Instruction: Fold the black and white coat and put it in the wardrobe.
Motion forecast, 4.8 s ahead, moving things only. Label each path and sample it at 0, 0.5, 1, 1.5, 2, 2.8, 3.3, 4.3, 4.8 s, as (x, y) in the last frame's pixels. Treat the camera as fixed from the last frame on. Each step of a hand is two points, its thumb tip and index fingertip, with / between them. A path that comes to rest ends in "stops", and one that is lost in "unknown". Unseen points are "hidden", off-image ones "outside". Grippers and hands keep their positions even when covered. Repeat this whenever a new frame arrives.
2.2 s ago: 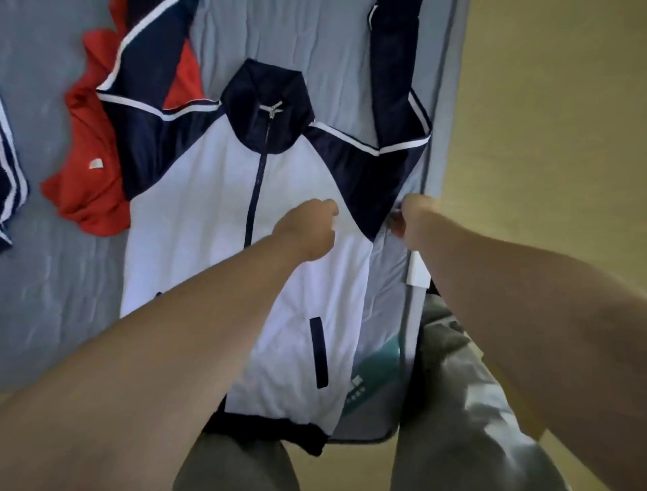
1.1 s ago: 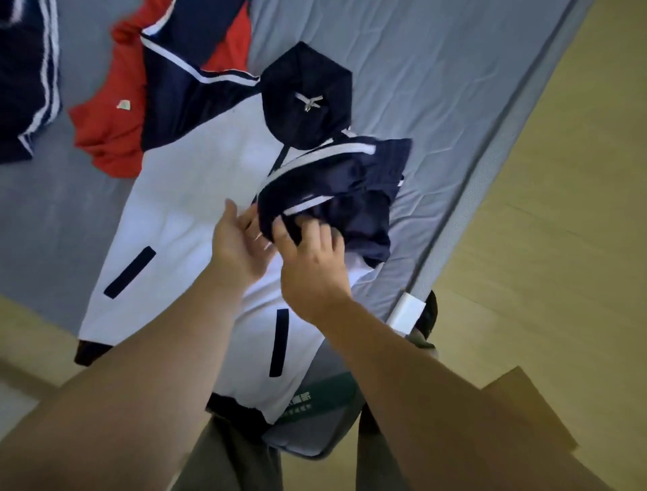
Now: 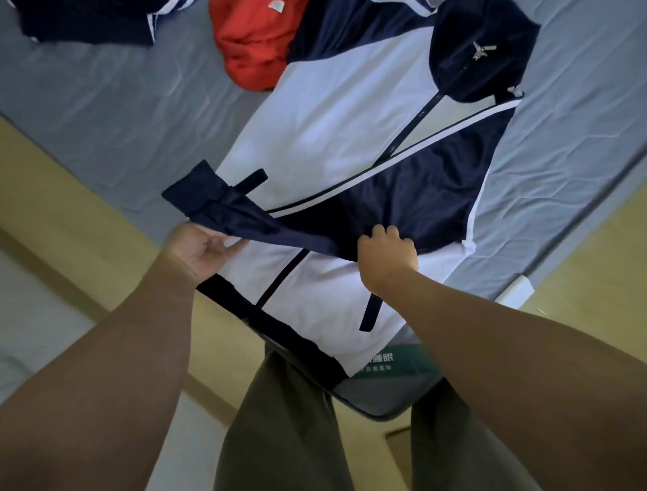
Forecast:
white and navy zip jacket: (359, 187) (352, 196) (356, 190) (357, 184) (355, 174) (347, 196) (348, 196) (351, 202) (364, 197)
left hand: (229, 229)/(231, 199) (231, 287)/(249, 274) (241, 238)/(245, 242) (301, 128)/(308, 107) (291, 45)/(310, 66) (306, 185)/(310, 186) (300, 232)/(284, 230) (279, 311)/(269, 300) (367, 84)/(358, 72)
right hand: (376, 263)/(369, 245) (381, 276)/(375, 247) (421, 248)/(422, 230) (342, 18)/outside (375, 144)/(368, 133) (373, 243)/(355, 246) (339, 256)/(343, 248) (339, 344)/(317, 339) (482, 111)/(502, 130)

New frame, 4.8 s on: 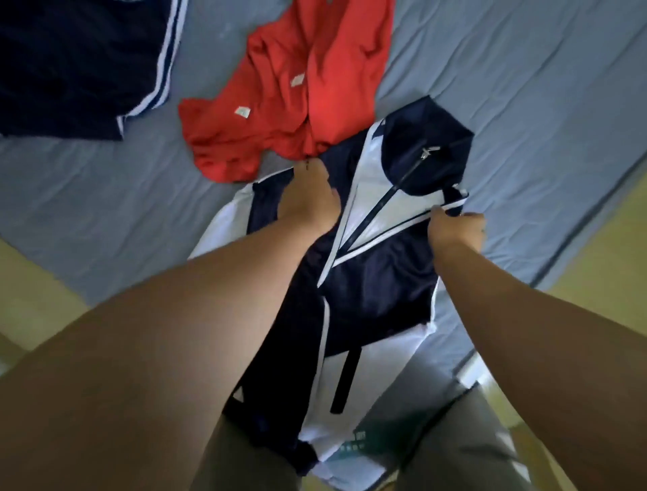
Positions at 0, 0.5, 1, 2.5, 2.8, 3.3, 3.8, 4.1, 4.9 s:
white and navy zip jacket: (334, 278) (343, 275) (355, 269) (314, 304) (307, 299) (313, 295) (348, 264) (337, 306) (334, 318)
left hand: (330, 188)/(322, 176) (369, 128)/(366, 133) (357, 141)/(371, 131) (267, 185)/(266, 155) (260, 169)/(259, 160) (266, 194)/(274, 194) (221, 219)/(231, 199) (208, 354)/(227, 332) (255, 304)/(263, 275)
right hand: (433, 206)/(453, 218) (453, 189)/(460, 183) (439, 205)/(452, 213) (405, 288)/(401, 277) (421, 304)/(416, 295) (424, 282)/(419, 277) (481, 223)/(470, 207) (447, 375)/(433, 343) (422, 326)/(412, 286)

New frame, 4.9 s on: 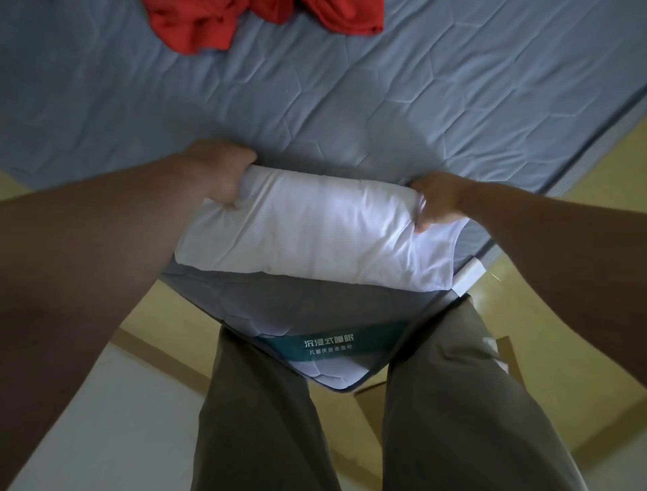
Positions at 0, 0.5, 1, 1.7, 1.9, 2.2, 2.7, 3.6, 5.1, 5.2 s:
white and navy zip jacket: (323, 228) (299, 111) (316, 166) (358, 155) (395, 152) (383, 147) (342, 178) outside hidden hidden
left hand: (235, 207)/(243, 177) (131, 143)/(149, 137) (248, 232)/(248, 192) (346, 163)/(340, 172) (404, 163)/(408, 165) (333, 136)/(358, 153) (309, 162)/(277, 160) outside unknown
right hand: (417, 232)/(410, 193) (465, 112)/(452, 97) (414, 194)/(410, 184) (449, 139)/(454, 125) (489, 134)/(494, 137) (350, 161)/(358, 129) (288, 218)/(295, 185) outside unknown

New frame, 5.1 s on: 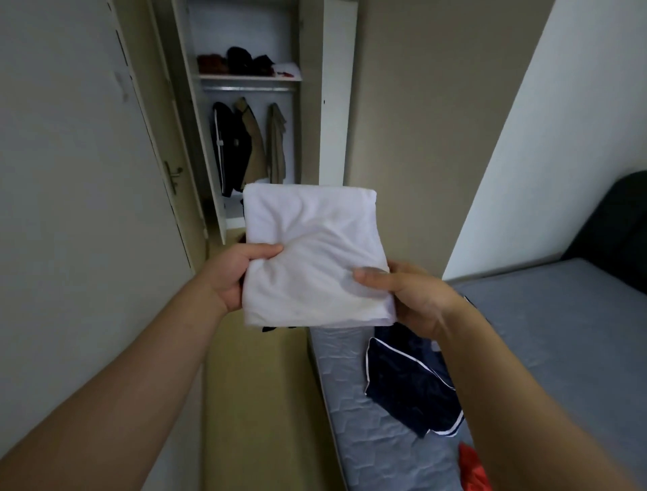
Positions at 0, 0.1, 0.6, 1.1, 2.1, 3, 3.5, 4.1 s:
white and navy zip jacket: (315, 255) (303, 233) (284, 166) (251, 128) (255, 80) (257, 61) (260, 72) (259, 65)
left hand: (284, 254)/(291, 244) (275, 229)/(277, 217) (269, 158)/(266, 156) (239, 121)/(236, 122) (247, 75)/(246, 77) (252, 57)/(252, 60) (252, 68)/(250, 64) (256, 62)/(256, 60)
right hand: (354, 278)/(350, 268) (341, 230)/(336, 240) (313, 137)/(307, 165) (266, 114)/(273, 121) (263, 72)/(270, 76) (263, 54)/(269, 56) (264, 66)/(264, 60) (267, 66)/(267, 63)

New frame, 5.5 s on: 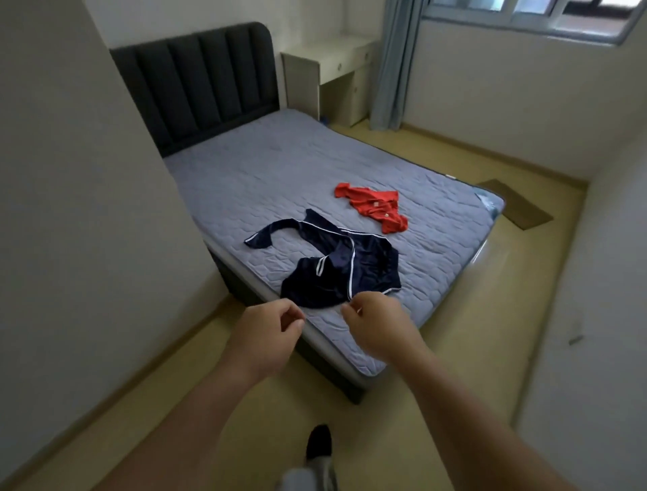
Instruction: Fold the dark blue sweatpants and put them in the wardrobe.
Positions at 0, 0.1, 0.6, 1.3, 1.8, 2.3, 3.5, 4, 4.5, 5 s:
dark blue striped sweatpants: (354, 255) (354, 255) (354, 255) (359, 255) (356, 264) (361, 206) (418, 65) (409, 57) (430, 58) (479, 57)
left hand: (303, 320)/(304, 323) (332, 290)/(333, 292) (382, 225)/(386, 224) (409, 267)/(407, 265) (401, 275)/(397, 274) (410, 168)/(411, 166) outside outside outside outside
right hand: (344, 303)/(358, 326) (368, 281)/(381, 300) (421, 232)/(425, 241) (426, 240)/(417, 240) (435, 257)/(424, 257) (418, 198)/(408, 183) outside outside outside outside

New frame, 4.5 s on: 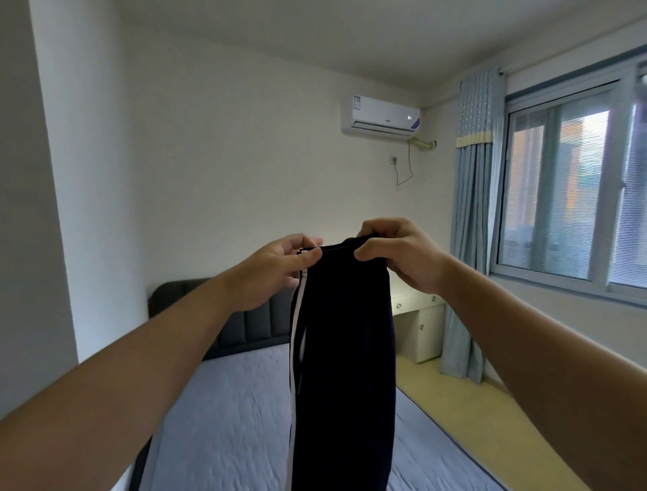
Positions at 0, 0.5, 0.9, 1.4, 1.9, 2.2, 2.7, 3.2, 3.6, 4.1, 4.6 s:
dark blue striped sweatpants: (344, 364) (406, 384) (460, 392) (494, 401) (472, 379) (467, 381) (531, 382) (578, 342) (486, 379) outside outside
left hand: (322, 250)/(319, 259) (380, 266)/(376, 275) (420, 243)/(406, 241) (458, 279)/(469, 262) (468, 242)/(471, 244) (477, 243)/(481, 247) (509, 293)/(508, 287) (543, 272)/(544, 269) (468, 368)/(475, 369) outside outside
right hand: (358, 258)/(367, 261) (419, 261)/(418, 264) (459, 240)/(474, 247) (490, 251)/(514, 252) (502, 254)/(536, 246) (514, 280)/(501, 274) (539, 295)/(542, 297) (571, 274)/(574, 275) (508, 382)/(510, 382) outside outside

